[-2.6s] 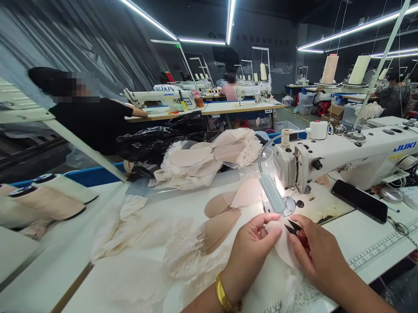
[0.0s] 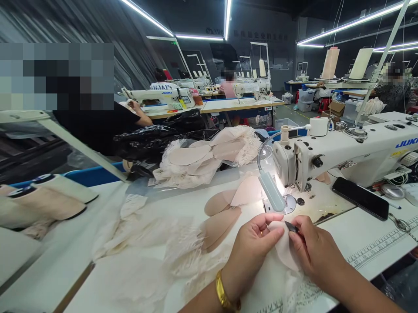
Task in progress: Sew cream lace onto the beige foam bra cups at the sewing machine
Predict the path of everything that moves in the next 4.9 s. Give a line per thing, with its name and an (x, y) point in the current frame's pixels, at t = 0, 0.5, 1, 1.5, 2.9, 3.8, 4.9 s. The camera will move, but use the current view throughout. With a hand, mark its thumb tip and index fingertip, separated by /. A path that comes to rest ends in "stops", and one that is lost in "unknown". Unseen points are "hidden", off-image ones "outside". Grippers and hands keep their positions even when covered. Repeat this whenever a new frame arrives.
orange-handled thread snips: (295, 230) (303, 225) (311, 236) (305, 238) (309, 226) (303, 236) (311, 222)
beige foam bra cup with lace: (285, 247) (289, 246) (294, 254) (291, 258) (291, 248) (293, 259) (294, 252)
left hand: (287, 227)/(284, 219) (286, 227)/(279, 217) (279, 240)/(290, 249) (281, 240)/(292, 250) (278, 229)/(285, 231) (283, 238)/(293, 249) (284, 220)/(278, 222)
right hand: (294, 232)/(292, 231) (298, 229)/(296, 216) (302, 243)/(297, 223) (294, 239)/(299, 246) (303, 227)/(308, 236) (298, 239)/(307, 245) (298, 222)/(308, 233)

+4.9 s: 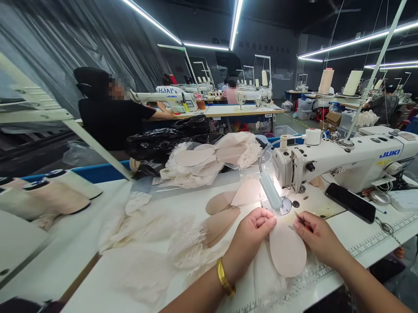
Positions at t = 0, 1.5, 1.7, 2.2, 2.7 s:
orange-handled thread snips: (304, 223) (289, 266) (290, 267) (290, 266) (296, 261)
beige foam bra cup with lace: (287, 249) (260, 263) (262, 263) (263, 264) (279, 266)
beige foam bra cup with lace: (247, 193) hidden (253, 198) (252, 200) (256, 201)
right hand: (293, 222)/(301, 233) (300, 266)/(276, 264) (299, 268)/(273, 261) (300, 268)/(275, 261) (305, 260)/(282, 251)

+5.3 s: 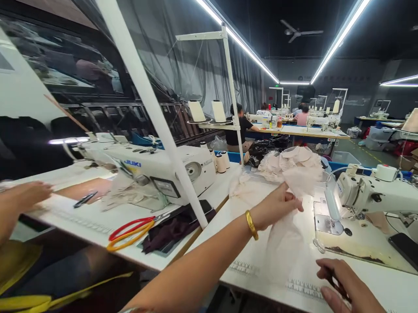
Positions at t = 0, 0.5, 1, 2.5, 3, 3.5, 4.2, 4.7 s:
orange-handled thread snips: hidden (315, 244) (371, 257) (394, 271) stops
cream lace and mesh piece: (286, 248) (294, 258) (308, 226) (313, 267) (312, 256) (314, 256) (305, 272) (301, 205)
beige foam bra cup: hidden (286, 212) (286, 212) (286, 212) (286, 212) (293, 210) (321, 258) (320, 214)
left hand: (304, 202)/(300, 193) (320, 261)/(312, 210) (278, 206)/(291, 195) (311, 244)/(317, 232) (293, 204)/(295, 202) (290, 212)/(286, 215) (321, 248)/(327, 231) (297, 220)/(305, 213)

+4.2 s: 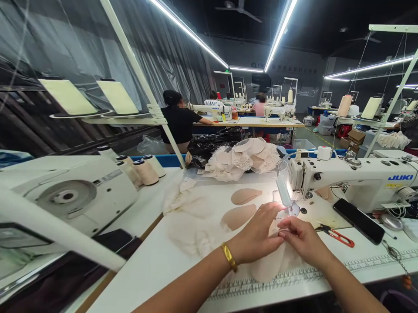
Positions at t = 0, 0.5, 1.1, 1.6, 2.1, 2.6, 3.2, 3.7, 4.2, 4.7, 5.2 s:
cream lace and mesh piece: (263, 273) (258, 203) (256, 214) (259, 214) (258, 204) (253, 207) (245, 211) (268, 235) (283, 241) (284, 235) (290, 252)
beige foam bra cup: (269, 259) (270, 210) (286, 214) (288, 214) (286, 209) (287, 205) (281, 212) (267, 243) (279, 242) (283, 237) (285, 246)
left hand: (279, 240)/(285, 220) (255, 219)/(264, 209) (276, 225)/(277, 234) (281, 222)/(281, 230) (283, 213)/(283, 217) (283, 212)/(282, 215) (279, 219)/(285, 222) (281, 240)/(284, 232) (277, 223)/(282, 220) (285, 225)/(287, 221) (285, 229)/(290, 227)
right hand: (280, 232)/(278, 231) (287, 223)/(279, 227) (304, 224)/(293, 228) (302, 223)/(290, 224) (300, 219)/(291, 219) (301, 220)/(292, 221) (290, 218)/(289, 212) (285, 249)/(282, 236) (292, 243)/(299, 220) (299, 235)/(303, 218) (309, 228)/(304, 219)

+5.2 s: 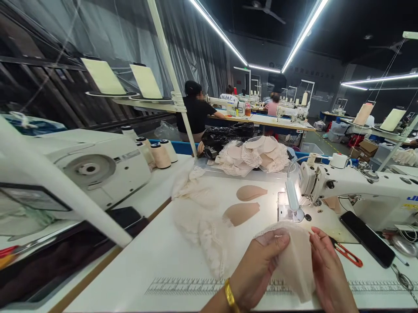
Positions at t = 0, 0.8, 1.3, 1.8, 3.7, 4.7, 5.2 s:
cream lace and mesh piece: (294, 259) (292, 248) (289, 260) (297, 253) (291, 231) (295, 208) (298, 210)
beige foam bra cup: (294, 254) (294, 250) (292, 233) (296, 232) (295, 215) (294, 225) (298, 226)
left hand: (292, 234)/(295, 233) (292, 226)/(293, 227) (278, 254)/(281, 266) (287, 239)/(285, 249) (273, 221)/(282, 223) (281, 241)/(280, 232) unknown
right hand: (315, 236)/(309, 226) (301, 254)/(307, 226) (303, 227)/(294, 235) (306, 225)/(296, 230) (315, 220)/(304, 219) (310, 223)/(306, 228) (306, 221)/(300, 224)

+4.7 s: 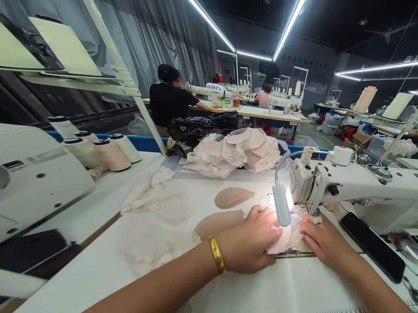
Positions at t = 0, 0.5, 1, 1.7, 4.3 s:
cream lace and mesh piece: (289, 217) (292, 220) (278, 210) (275, 208) (256, 207)
beige foam bra cup: (287, 237) (293, 237) (287, 223) (286, 221) (275, 205)
cream lace and mesh piece: (163, 252) hidden hidden hidden outside
right hand: (307, 232)/(302, 239) (302, 232)/(295, 234) (300, 232)/(291, 225) (305, 225)/(300, 219) (301, 241)/(301, 245)

